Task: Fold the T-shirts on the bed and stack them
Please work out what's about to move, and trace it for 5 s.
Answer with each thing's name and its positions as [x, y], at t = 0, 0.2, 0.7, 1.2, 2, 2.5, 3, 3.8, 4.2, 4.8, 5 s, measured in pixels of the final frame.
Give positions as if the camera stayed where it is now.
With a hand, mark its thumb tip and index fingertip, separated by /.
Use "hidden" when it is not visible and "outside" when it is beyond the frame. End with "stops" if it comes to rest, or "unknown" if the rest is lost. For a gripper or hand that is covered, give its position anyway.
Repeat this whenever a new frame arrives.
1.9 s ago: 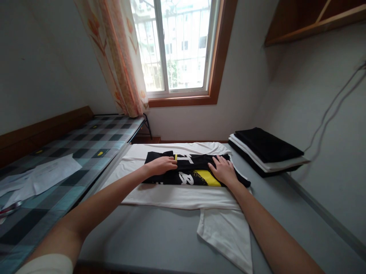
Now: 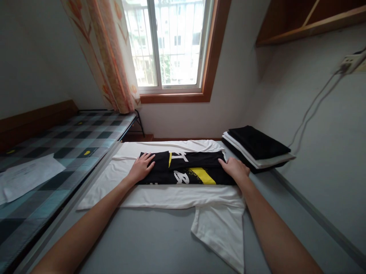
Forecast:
black T-shirt with yellow and white print: [186, 168] [186, 169] [186, 168] [187, 168] [187, 169] [188, 168] [173, 168] [170, 170] [167, 166] stops
left hand: [154, 163]/[155, 156] [154, 163]/[155, 156] [154, 163]/[155, 156] [154, 162]/[155, 156] [154, 162]/[155, 156] [154, 162]/[155, 156] [154, 162]/[156, 156] [162, 164]/[165, 159] [176, 180]/[177, 177] [180, 180]/[177, 180] [176, 175]/[176, 177]
right hand: [219, 159]/[227, 164] [218, 160]/[226, 166] [216, 161]/[224, 164] [217, 160]/[225, 161] [217, 160]/[221, 161] [218, 162]/[220, 159] [181, 156]/[182, 147] [176, 150]/[176, 150] [177, 151]/[178, 151] [173, 151]/[173, 148] [172, 161]/[171, 153]

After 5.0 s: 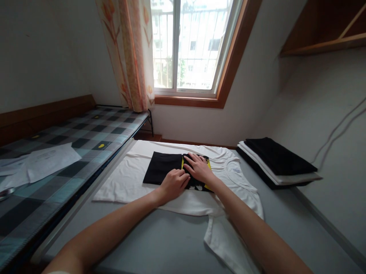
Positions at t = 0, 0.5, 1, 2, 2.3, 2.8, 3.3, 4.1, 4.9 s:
black T-shirt with yellow and white print: [178, 170] [179, 171] [180, 171] [204, 171] [204, 169] [185, 166] stops
left hand: [189, 179]/[188, 181] [189, 179]/[191, 173] [191, 182]/[192, 173] [187, 182]/[189, 170] [181, 165]/[183, 163] [178, 164]/[174, 154] [181, 174]/[176, 153] [181, 172]/[180, 159] [180, 171]/[178, 158]
right hand: [185, 164]/[184, 156] [197, 172]/[194, 163] [206, 165]/[207, 169] [227, 168]/[229, 164] [221, 155]/[223, 151] [189, 167]/[189, 159] [188, 172]/[189, 160] [179, 161]/[179, 154] [192, 166]/[197, 168]

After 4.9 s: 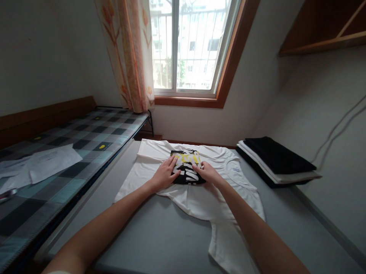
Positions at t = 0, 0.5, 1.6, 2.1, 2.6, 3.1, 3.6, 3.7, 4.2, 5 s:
black T-shirt with yellow and white print: [187, 167] [204, 162] [251, 130] [261, 137] [272, 145] [282, 152] stops
white T-shirt: [194, 194] [194, 194] [194, 194] [194, 194] [194, 194] [194, 194] [198, 182] [198, 183] [196, 178] [189, 158]
left hand: [180, 171]/[178, 158] [175, 163]/[177, 158] [176, 170]/[178, 168] [176, 170]/[178, 168] [176, 171]/[178, 168] [176, 171]/[178, 168] [172, 167]/[164, 156] [169, 166]/[160, 155] [163, 161]/[156, 152] [166, 148]/[159, 142]
right hand: [192, 166]/[197, 168] [217, 155]/[219, 150] [261, 132]/[266, 121] unknown

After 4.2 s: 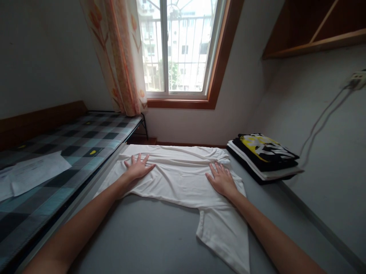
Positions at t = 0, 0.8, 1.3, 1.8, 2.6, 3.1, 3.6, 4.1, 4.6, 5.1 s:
white T-shirt: [183, 180] [178, 160] [177, 157] [177, 161] [175, 163] [176, 159] [175, 156] [175, 158] stops
left hand: [155, 164]/[148, 155] [159, 151]/[152, 145] [158, 149]/[152, 143] [152, 155]/[152, 151] [132, 167]/[130, 162] [135, 159]/[132, 153] [136, 156]/[134, 151] [134, 160]/[136, 159] [118, 161]/[118, 159] [118, 162]/[113, 164]
right hand: [208, 174]/[210, 164] [198, 154]/[202, 148] [200, 152]/[203, 147] [206, 161]/[208, 154] [212, 170]/[216, 163] [208, 162]/[212, 155] [208, 157]/[210, 151] [217, 161]/[215, 163] [219, 168]/[217, 167] [220, 170]/[218, 167]

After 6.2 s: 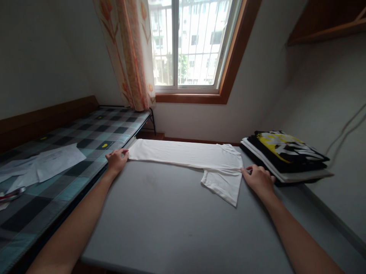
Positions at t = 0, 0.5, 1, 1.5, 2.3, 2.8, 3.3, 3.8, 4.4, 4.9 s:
left hand: [127, 153]/[128, 152] [128, 153]/[130, 151] [122, 150]/[125, 149] [124, 153]/[126, 151] [126, 155]/[128, 153] [123, 153]/[124, 151] [127, 153]/[128, 151] [145, 163]/[145, 163] [146, 159]/[148, 159] [146, 159]/[147, 161]
right hand: [242, 168]/[246, 171] [240, 164]/[241, 165] [240, 167]/[239, 169] [239, 170]/[238, 171] [207, 184]/[209, 183] [216, 191]/[219, 193] [196, 174]/[194, 173] [188, 165]/[187, 168] [190, 161]/[189, 163] [196, 160]/[195, 163]

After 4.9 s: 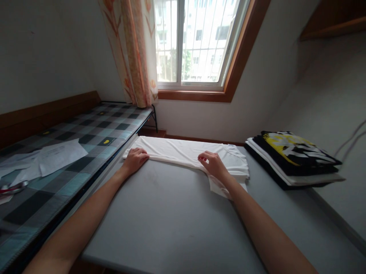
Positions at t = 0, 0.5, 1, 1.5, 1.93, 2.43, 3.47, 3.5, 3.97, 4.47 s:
left hand: [149, 157]/[149, 159] [147, 156]/[148, 158] [146, 161]/[147, 162] [133, 152]/[132, 151] [129, 153]/[122, 153] [129, 152]/[127, 152] [128, 127]/[126, 128] [128, 127]/[126, 128] [129, 131]/[128, 131] [126, 127]/[124, 128]
right hand: [199, 159]/[198, 162] [200, 167]/[199, 170] [199, 165]/[197, 166] [212, 160]/[211, 159] [237, 161]/[242, 160] [240, 170]/[245, 171] [244, 144]/[241, 140] [245, 142]/[243, 138] [237, 138]/[237, 140] [234, 146]/[233, 145]

